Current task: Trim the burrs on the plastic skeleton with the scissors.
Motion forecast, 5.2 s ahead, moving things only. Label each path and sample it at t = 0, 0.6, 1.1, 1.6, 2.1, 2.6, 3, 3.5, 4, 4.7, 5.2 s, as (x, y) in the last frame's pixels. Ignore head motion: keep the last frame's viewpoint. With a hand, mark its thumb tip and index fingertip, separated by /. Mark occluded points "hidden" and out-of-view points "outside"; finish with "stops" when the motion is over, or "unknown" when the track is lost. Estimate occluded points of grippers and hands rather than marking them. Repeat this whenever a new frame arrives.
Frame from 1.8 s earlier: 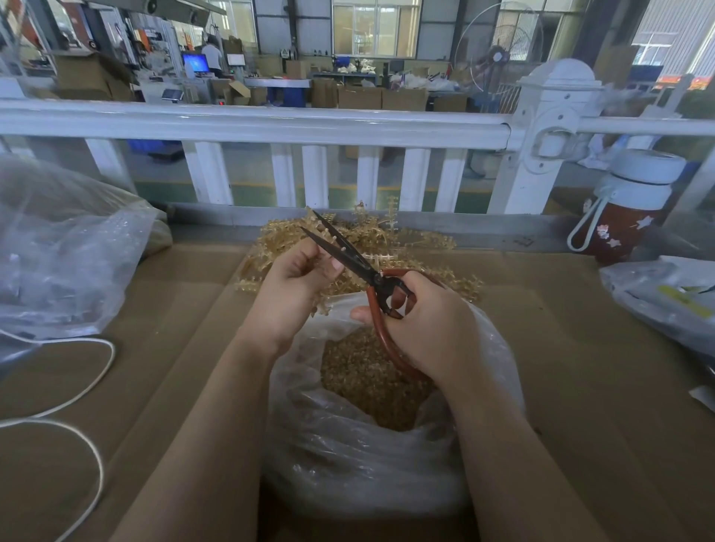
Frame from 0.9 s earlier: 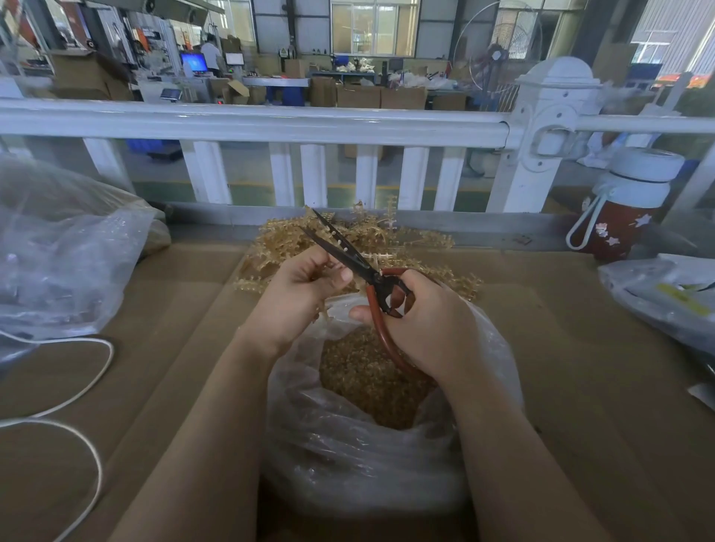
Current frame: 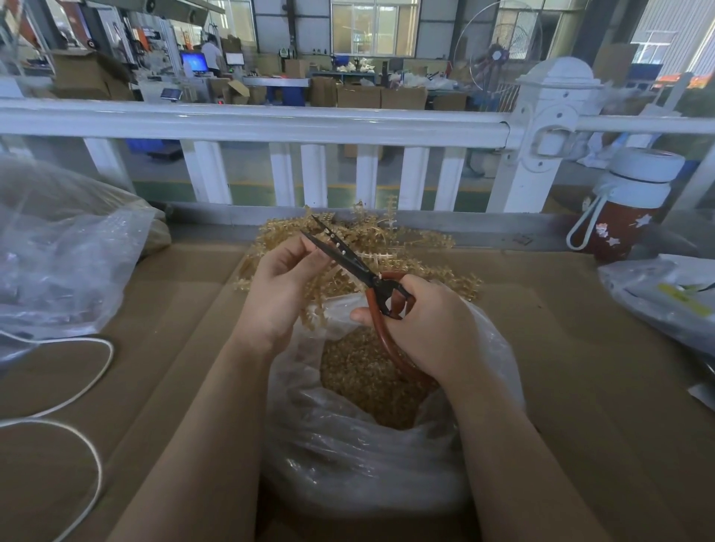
amber plastic skeleton: (322, 262) (326, 267) (325, 263) (325, 267) (325, 268) (325, 268) (324, 269) (326, 269) (326, 269) (336, 271) (333, 268)
left hand: (325, 252)/(331, 257) (334, 264)/(344, 263) (332, 246)/(342, 249) (326, 253)/(338, 262) (326, 251)/(341, 254) (326, 250)/(341, 254) (325, 253)/(339, 255) (328, 255)/(341, 257) (324, 245)/(334, 254) (338, 255)/(351, 258) (331, 254)/(347, 256)

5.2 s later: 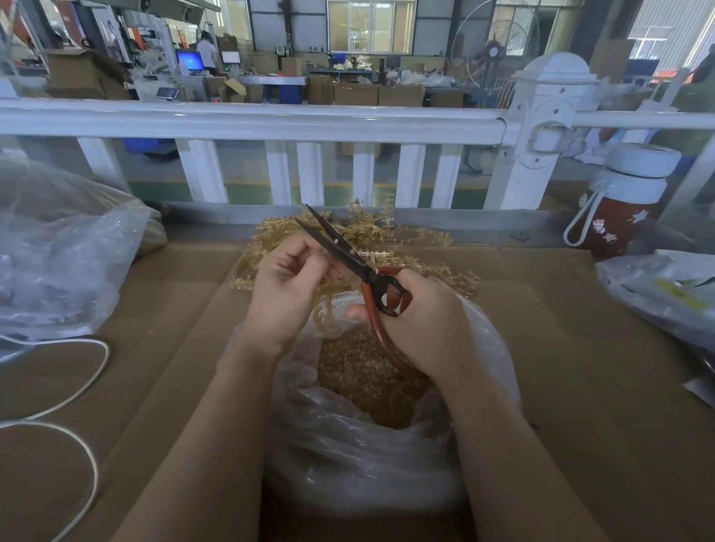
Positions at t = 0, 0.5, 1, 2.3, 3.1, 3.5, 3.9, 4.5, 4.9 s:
red-handled scissors: (373, 278) (372, 278) (382, 263) (437, 243) (378, 277) (374, 279) stops
amber plastic skeleton: (328, 266) (328, 267) (337, 272) (369, 265) (311, 234) stops
left hand: (327, 253)/(342, 254) (330, 251)/(347, 254) (332, 255)/(339, 266) (367, 297)/(364, 295) (330, 249)/(327, 247) (347, 263)/(348, 262) (341, 260)/(344, 261) (337, 263)/(346, 262) (334, 262)/(342, 260)
right hand: (346, 307)/(377, 295) (345, 310)/(379, 296) (355, 288)/(370, 291) (403, 260)/(401, 266) (345, 305)/(377, 289) (343, 311)/(373, 286) (343, 312)/(372, 289) (341, 311)/(370, 293) (345, 311)/(374, 300)

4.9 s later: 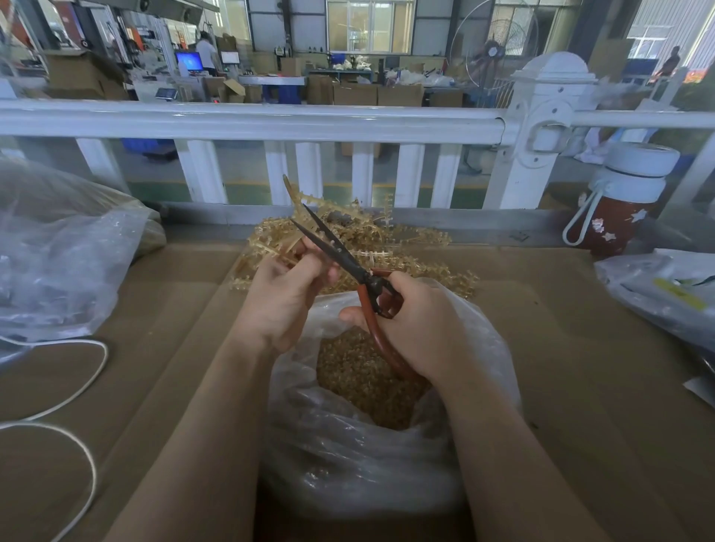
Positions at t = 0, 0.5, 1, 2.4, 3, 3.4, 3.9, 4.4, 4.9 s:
red-handled scissors: (369, 280) (370, 277) (370, 280) (380, 262) (383, 259) (373, 274) stops
amber plastic skeleton: (308, 235) (312, 235) (311, 235) (345, 270) (350, 257) (319, 237) (319, 237) (321, 233) (312, 235)
left hand: (330, 263)/(338, 260) (334, 264)/(337, 262) (336, 263)/(337, 260) (358, 286)/(351, 284) (357, 266)/(358, 272) (338, 255)/(347, 256) (333, 255)/(343, 254) (331, 254)/(338, 251) (337, 258)/(342, 250)
right hand: (341, 311)/(370, 300) (340, 307)/(376, 294) (339, 310)/(371, 297) (357, 283)/(366, 294) (360, 285)/(370, 290) (340, 308)/(383, 287) (340, 308)/(379, 287) (339, 310)/(384, 302) (342, 306)/(384, 289)

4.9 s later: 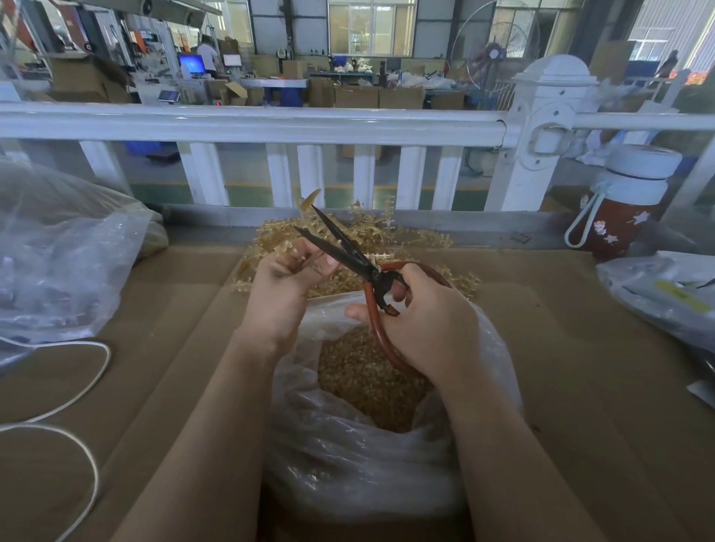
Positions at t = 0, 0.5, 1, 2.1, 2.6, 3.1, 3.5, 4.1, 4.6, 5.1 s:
red-handled scissors: (375, 275) (376, 275) (377, 275) (406, 249) (399, 257) (407, 254) (373, 279) stops
amber plastic skeleton: (314, 238) (316, 237) (323, 242) (356, 284) (362, 289) (331, 257) (321, 256) (319, 257) (319, 261) (321, 265)
left hand: (339, 260)/(344, 253) (336, 258)/(338, 256) (333, 261)/(333, 263) (356, 272)/(357, 282) (368, 281)/(376, 285) (335, 256)/(336, 262) (327, 251)/(326, 258) (327, 261)/(326, 250) (328, 264)/(328, 251) (328, 259)/(330, 254)
right hand: (344, 309)/(386, 292) (349, 302)/(391, 297) (347, 302)/(383, 301) (387, 265)/(393, 271) (381, 274)/(388, 291) (374, 272)/(401, 264) (344, 304)/(380, 291) (341, 312)/(382, 296) (339, 316)/(383, 301) (345, 304)/(381, 292)

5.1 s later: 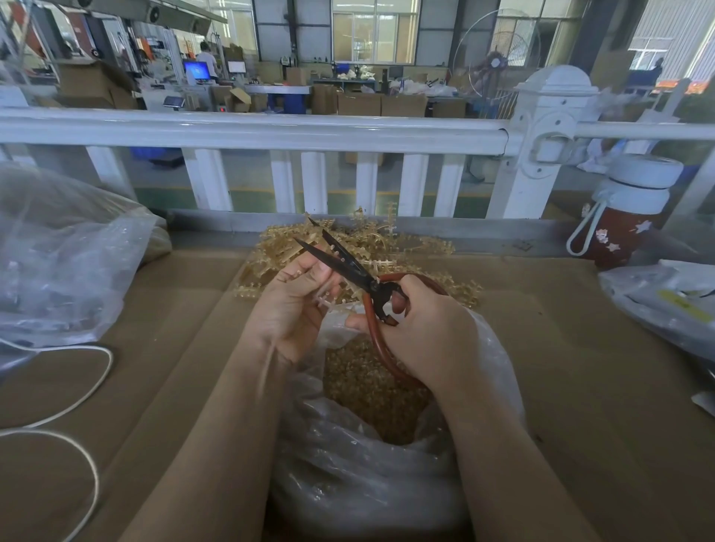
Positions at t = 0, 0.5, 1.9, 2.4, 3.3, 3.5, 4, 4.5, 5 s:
red-handled scissors: (375, 288) (375, 290) (379, 286) (379, 287) (379, 290) (380, 288) (383, 278) (389, 271) (379, 289)
amber plastic skeleton: (326, 272) (326, 271) (333, 273) (333, 273) (333, 273) (328, 280) (355, 278) (359, 269) (329, 272)
left hand: (333, 265)/(335, 260) (331, 263)/(334, 255) (339, 269)/(340, 270) (341, 269)/(344, 265) (337, 266)/(341, 265) (326, 258)/(330, 259) (356, 271)/(349, 272) (352, 262)/(355, 270) (328, 264)/(335, 263)
right hand: (350, 311)/(386, 299) (347, 312)/(384, 300) (350, 313)/(392, 301) (351, 310)/(388, 299) (352, 311)/(384, 295) (352, 309)/(387, 296) (371, 296)/(379, 308) (376, 292)/(385, 302) (354, 309)/(387, 296)

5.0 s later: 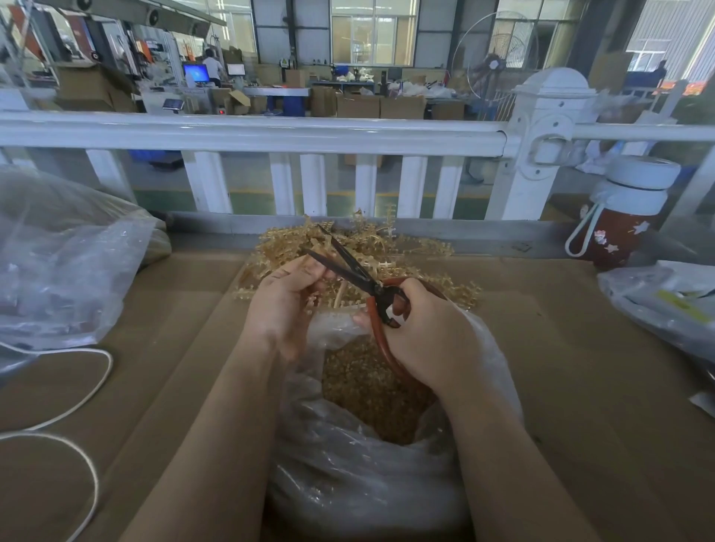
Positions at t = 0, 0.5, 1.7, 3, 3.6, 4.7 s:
red-handled scissors: (378, 291) (376, 290) (378, 289) (390, 274) (407, 266) (420, 258)
amber plastic skeleton: (327, 274) (328, 272) (330, 270) (326, 264) (342, 272) (377, 283)
left hand: (327, 266)/(333, 266) (331, 267)/(335, 266) (329, 263)/(333, 265) (301, 247)/(310, 254) (324, 254)/(335, 264) (380, 282)/(381, 293)
right hand: (353, 311)/(385, 298) (353, 311)/(388, 298) (352, 308)/(391, 308) (364, 295)/(380, 296) (381, 282)/(386, 299) (385, 285)/(388, 286)

